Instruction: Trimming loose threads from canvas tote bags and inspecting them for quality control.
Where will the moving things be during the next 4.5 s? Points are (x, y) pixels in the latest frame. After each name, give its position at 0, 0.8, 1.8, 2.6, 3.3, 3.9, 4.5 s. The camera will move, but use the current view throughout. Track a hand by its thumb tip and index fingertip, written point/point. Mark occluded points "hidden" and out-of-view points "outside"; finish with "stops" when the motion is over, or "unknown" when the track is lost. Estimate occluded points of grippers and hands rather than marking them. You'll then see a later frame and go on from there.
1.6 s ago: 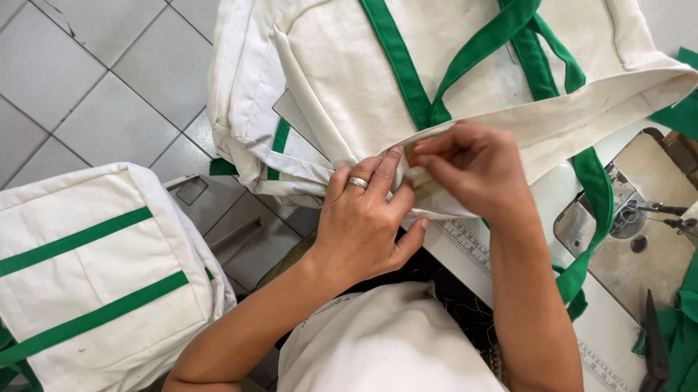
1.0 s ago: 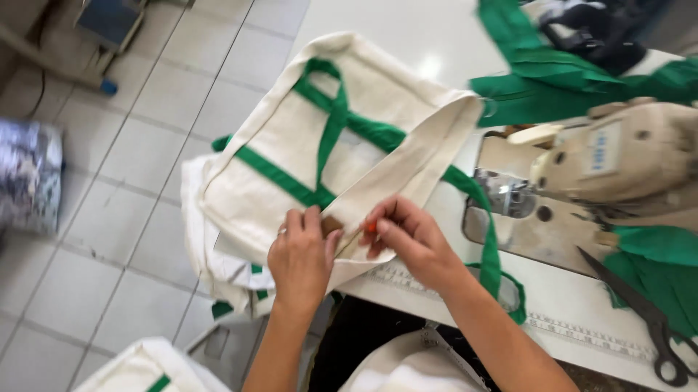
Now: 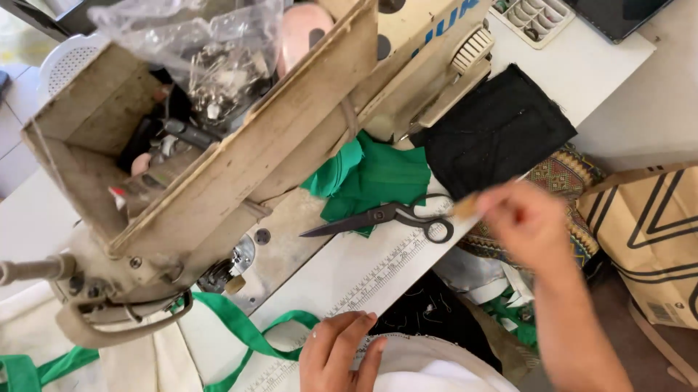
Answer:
white canvas tote bag with green handles: (76, 354) outside outside outside outside outside outside
large black scissors: (380, 216) (380, 216) (380, 216) (380, 216) (354, 260) (292, 324) (281, 325)
small brown cardboard template: (466, 207) (438, 161) hidden hidden hidden hidden hidden
left hand: (381, 337)/(373, 316) outside outside outside outside outside outside
right hand: (487, 203)/(482, 203) (413, 225)/(414, 228) (245, 351)/(236, 350) (268, 384)/(260, 381) (315, 290)/(320, 268) (249, 375)/(265, 347) (238, 370)/(262, 347)

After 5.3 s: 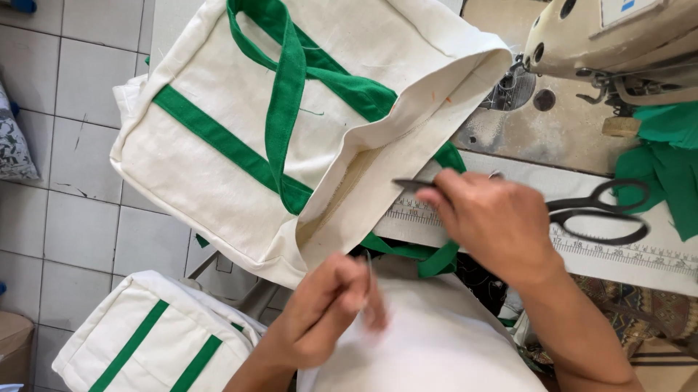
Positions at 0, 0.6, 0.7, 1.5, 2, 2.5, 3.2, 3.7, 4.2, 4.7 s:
white canvas tote bag with green handles: (300, 120) (300, 120) (300, 120) (278, 89) (277, 78) (277, 78) (277, 78) (274, 98) (278, 105) (260, 101)
large black scissors: (523, 203) outside outside outside stops
left hand: (354, 293)/(363, 303) (346, 327)/(356, 318) (362, 258)/(374, 240) (352, 15)/(356, 9) (487, 89)/(495, 61) (514, 108)/(506, 112) outside (435, 116)/(444, 110) (397, 62)/(413, 10) (416, 62)/(418, 64)
right hand: (421, 199)/(452, 199) outside outside (571, 118)/(581, 99) (557, 105)/(567, 88) (534, 146)/(542, 136) (558, 109)/(574, 97) (524, 115)/(539, 104) (446, 95)/(443, 56) (461, 104)/(453, 86)

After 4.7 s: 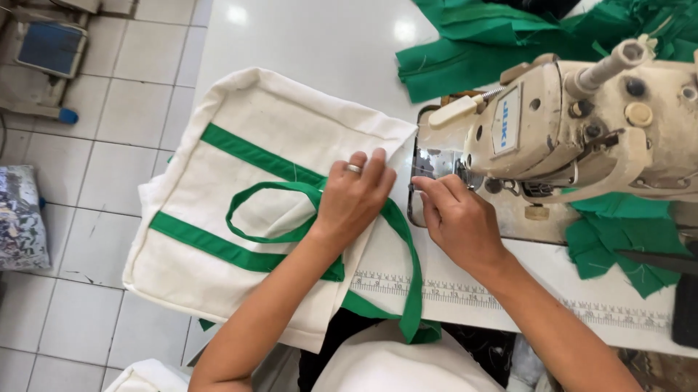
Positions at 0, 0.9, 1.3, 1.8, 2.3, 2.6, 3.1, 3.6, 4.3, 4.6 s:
white canvas tote bag with green handles: (267, 201) (268, 215) (268, 217) (264, 217) (261, 219) (256, 223) (262, 222) (264, 213) (272, 217) (265, 219)
large black scissors: (671, 261) (671, 261) (671, 261) (671, 261) (584, 269) (541, 273) (463, 200) (445, 183) (469, 185) (488, 202)
left hand: (386, 167)/(387, 168) (396, 182)/(402, 173) (391, 192)/(392, 206) (370, 181)/(378, 191) (370, 183)/(379, 190) (357, 192)/(371, 197) (372, 187)/(368, 196) (374, 187)/(370, 196) (382, 190)/(380, 193) (369, 191)/(372, 192)
right hand: (426, 194)/(417, 182) (416, 205)/(413, 201) (532, 285)/(526, 256) unknown

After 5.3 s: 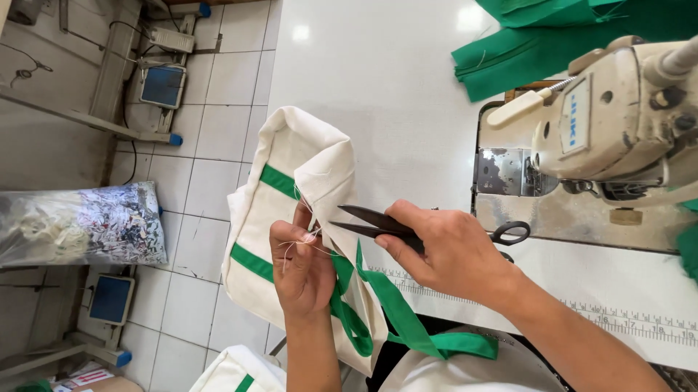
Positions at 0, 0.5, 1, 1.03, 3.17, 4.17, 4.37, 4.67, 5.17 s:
white canvas tote bag with green handles: (300, 229) (279, 237) (286, 236) (286, 236) (327, 229) (337, 241) (348, 244) (342, 230) (348, 236)
large black scissors: (425, 232) (392, 243) (419, 252) (422, 252) hidden hidden hidden hidden hidden
left hand: (304, 242)/(307, 243) (314, 242)/(316, 244) (355, 240)/(357, 240) (355, 240)/(357, 240) (389, 272)/(389, 239) (375, 265)/(398, 246) (346, 244)/(364, 237) (418, 258)/(476, 238) (396, 225)/(410, 186)
right hand: (386, 242)/(391, 230) (378, 247)/(383, 235) (400, 238)/(402, 228) (401, 238)/(403, 229) unknown

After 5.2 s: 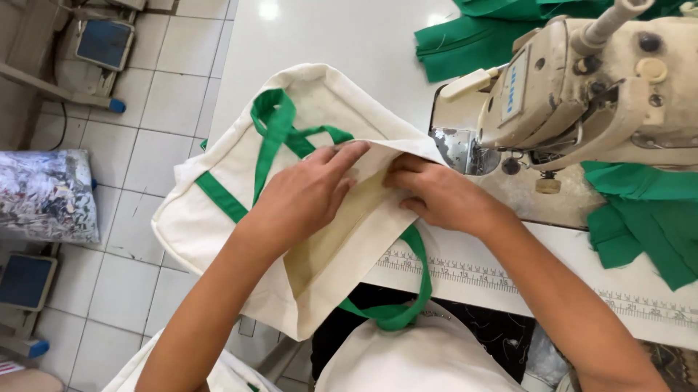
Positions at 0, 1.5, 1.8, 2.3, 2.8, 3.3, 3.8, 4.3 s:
white canvas tote bag with green handles: (300, 196) (321, 174) (329, 170) (334, 160) stops
left hand: (349, 185)/(365, 147) (409, 215)/(395, 208) (406, 214)/(396, 209) (421, 191)/(409, 171) (397, 228)/(414, 198) (386, 229)/(409, 200) (405, 220)/(401, 200) (394, 223)/(405, 201)
right hand: (405, 202)/(390, 182) (424, 189)/(423, 190) (434, 191)/(434, 196) (430, 182)/(427, 183) (434, 180)/(431, 188) (430, 181)/(430, 185) (433, 182)/(435, 181) (432, 176)/(432, 173)

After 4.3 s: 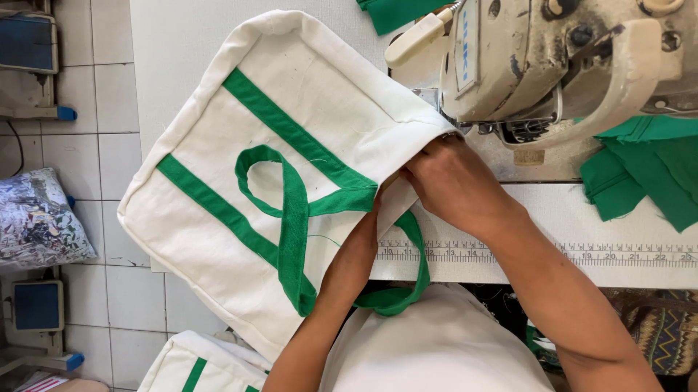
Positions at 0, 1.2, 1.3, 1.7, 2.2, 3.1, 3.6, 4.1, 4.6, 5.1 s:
white canvas tote bag with green handles: (278, 174) (268, 194) (269, 195) (289, 219) (286, 221) (284, 204) (277, 215) stops
green fabric zipper strip: hidden hidden hidden hidden hidden hidden hidden (671, 149) (533, 306) (542, 302)
left hand: (367, 218)/(374, 192) (358, 218)/(383, 190) (346, 207)/(374, 175) (333, 216)/(350, 181) (366, 176)/(369, 144) (387, 171)/(384, 151) outside outside (507, 239)/(526, 244) (506, 279)/(532, 248)
right hand: (397, 164)/(396, 159) (371, 237)/(375, 193) (360, 236)/(373, 192) (382, 217)/(367, 175) (380, 216)/(371, 180) outside (574, 201)/(584, 191) (680, 164)/outside outside (574, 303)/(581, 239)

